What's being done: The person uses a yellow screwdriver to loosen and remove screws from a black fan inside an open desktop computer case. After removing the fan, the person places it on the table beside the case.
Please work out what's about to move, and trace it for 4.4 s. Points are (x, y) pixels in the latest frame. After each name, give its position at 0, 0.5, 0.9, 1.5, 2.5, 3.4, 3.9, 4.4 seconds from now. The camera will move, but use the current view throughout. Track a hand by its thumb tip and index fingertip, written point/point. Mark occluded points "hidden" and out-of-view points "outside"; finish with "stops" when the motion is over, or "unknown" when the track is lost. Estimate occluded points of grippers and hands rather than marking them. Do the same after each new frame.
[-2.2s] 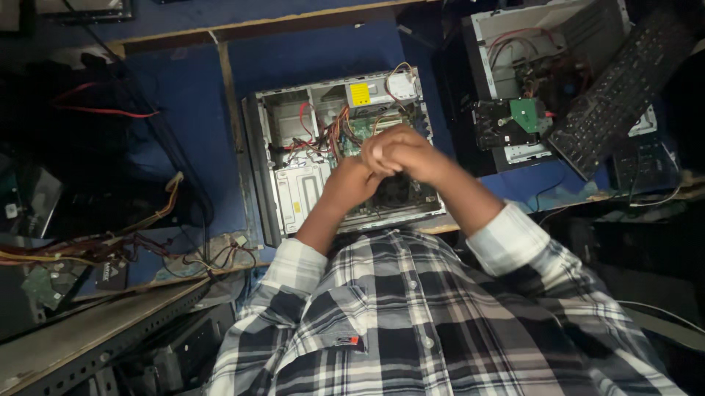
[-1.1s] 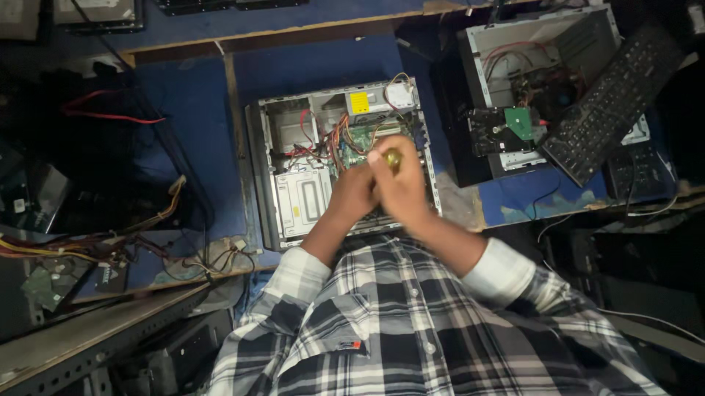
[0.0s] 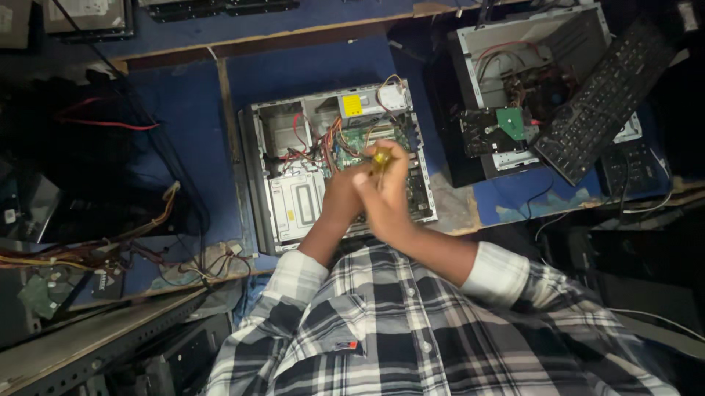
yellow-handled screwdriver: (381, 161) (381, 160) (381, 160) (374, 160) (346, 168) (366, 159) (370, 163) (372, 166)
left hand: (372, 183)/(373, 173) (372, 186)/(372, 179) (372, 187)/(372, 175) (372, 183)/(370, 180) (362, 189)/(357, 172) (364, 180)/(360, 182) (368, 181)/(367, 168) (367, 180)/(364, 180)
right hand: (365, 172)/(378, 154) (364, 171)/(387, 181) (366, 167)/(373, 150) (357, 173)/(364, 179) (324, 180)/(346, 178) (347, 177)/(372, 171) (346, 177)/(363, 163) (351, 176)/(364, 160)

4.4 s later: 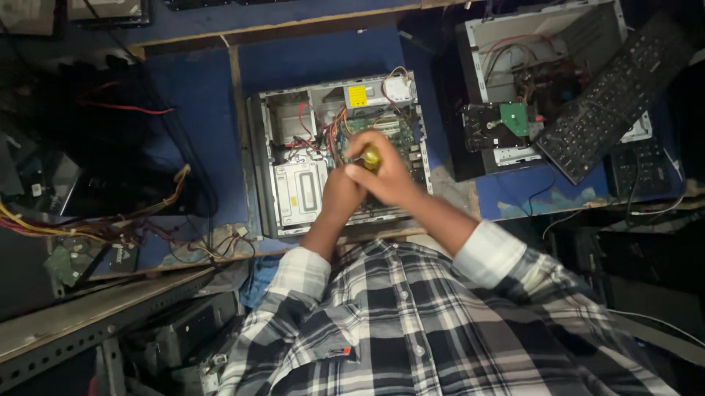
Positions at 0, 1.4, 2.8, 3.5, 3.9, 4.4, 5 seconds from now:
left hand: (367, 173)/(364, 173) (370, 178)/(369, 172) (374, 175)/(373, 166) (376, 175)/(377, 166) (377, 172)/(372, 161) stops
right hand: (348, 171)/(361, 155) (352, 173)/(367, 174) (371, 176)/(364, 142) (377, 174)/(364, 143) (374, 162)/(374, 135) (372, 170)/(370, 139) (371, 171)/(371, 142)

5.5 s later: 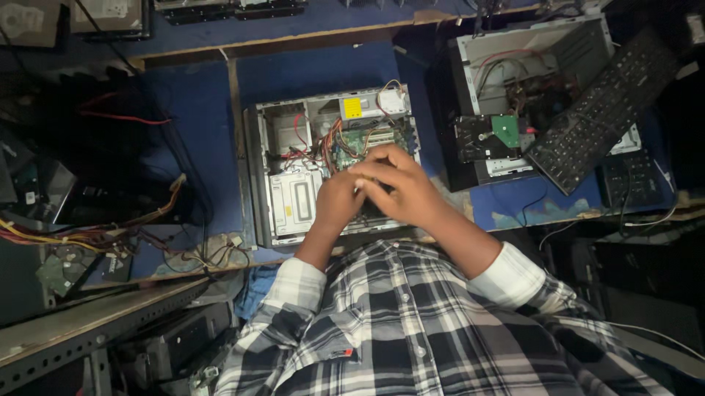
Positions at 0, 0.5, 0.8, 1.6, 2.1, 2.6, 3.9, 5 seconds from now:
right hand: (362, 187)/(353, 167) (361, 184)/(359, 163) (368, 175)/(362, 151) (363, 187)/(357, 157) (364, 188)/(356, 158) (362, 187)/(353, 158) (364, 189)/(351, 162) (355, 195)/(342, 158)

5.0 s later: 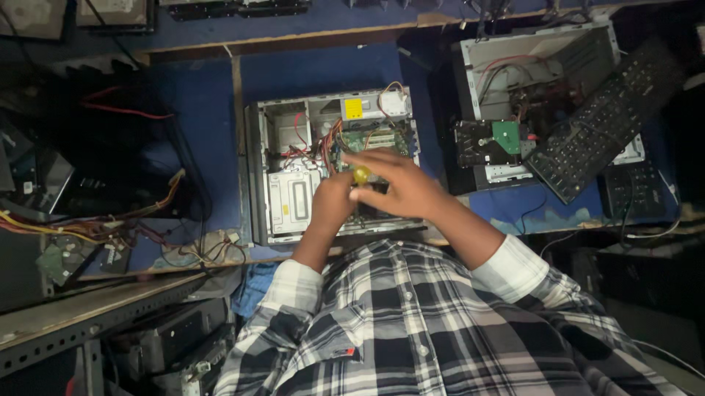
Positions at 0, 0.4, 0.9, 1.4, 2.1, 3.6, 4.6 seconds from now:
yellow-handled screwdriver: (360, 176) (362, 167) (357, 174) (364, 177) (361, 202) (371, 196) (382, 199)
left hand: (364, 186)/(358, 179) (367, 184)/(362, 176) (360, 187)/(356, 172) (363, 199)/(362, 185) (359, 214)/(362, 201) (362, 212)/(363, 204) (359, 223)/(368, 206)
right hand: (357, 192)/(346, 155) (363, 182)/(351, 143) (360, 183)/(354, 154) (355, 195)/(348, 162) (350, 213)/(342, 182) (361, 209)/(369, 186) (367, 195)/(365, 195)

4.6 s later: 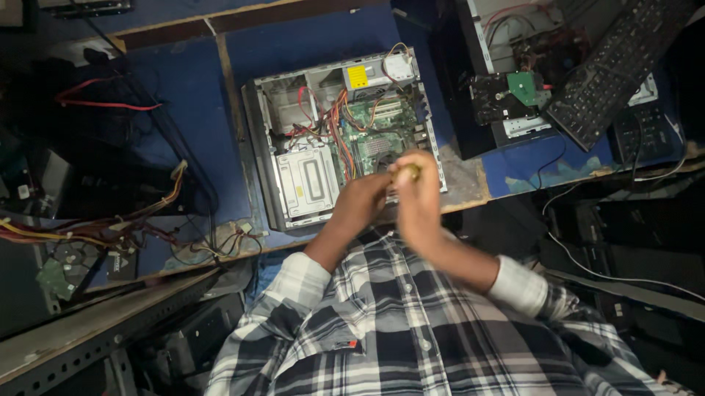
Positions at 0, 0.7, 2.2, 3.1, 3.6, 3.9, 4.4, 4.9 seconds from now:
yellow-handled screwdriver: (411, 173) (411, 175) hidden (394, 173) (394, 175) (394, 177) (393, 182) (393, 187)
left hand: (385, 200)/(392, 182) (384, 195)/(390, 186) (385, 198)/(384, 191) (384, 194)/(385, 185) (386, 195)/(387, 189) (388, 191)/(384, 181) (380, 193)/(380, 190) (386, 197)/(386, 188)
right hand: (401, 171)/(398, 171) (391, 173)/(396, 186) (381, 182)/(396, 193) (384, 185)/(389, 168) (393, 167)/(404, 193) (374, 190)/(390, 166) (378, 172)/(395, 193) (378, 199)/(391, 202)

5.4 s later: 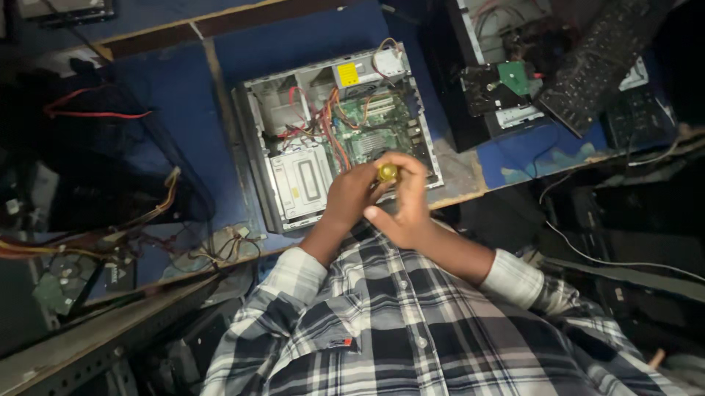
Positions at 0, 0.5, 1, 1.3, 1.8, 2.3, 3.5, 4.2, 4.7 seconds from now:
yellow-handled screwdriver: (387, 174) (386, 180) (386, 188) (417, 169) (405, 158) (391, 162) (420, 160) (437, 125) (427, 132)
left hand: (388, 185)/(383, 172) (380, 183)/(375, 150) (387, 145)/(385, 99) (410, 185)/(418, 133) (419, 169)/(413, 148) (415, 167)/(384, 164) (425, 174)/(436, 138) (448, 139)/(461, 103) (440, 143)/(449, 107)
right hand: (373, 207)/(393, 164) (391, 159)/(393, 175) (410, 162)/(405, 121) (462, 94)/(437, 66) (457, 145)/(424, 125) (400, 181)/(404, 156) (416, 180)/(420, 164) (431, 144)/(430, 123) (420, 145)/(419, 130)

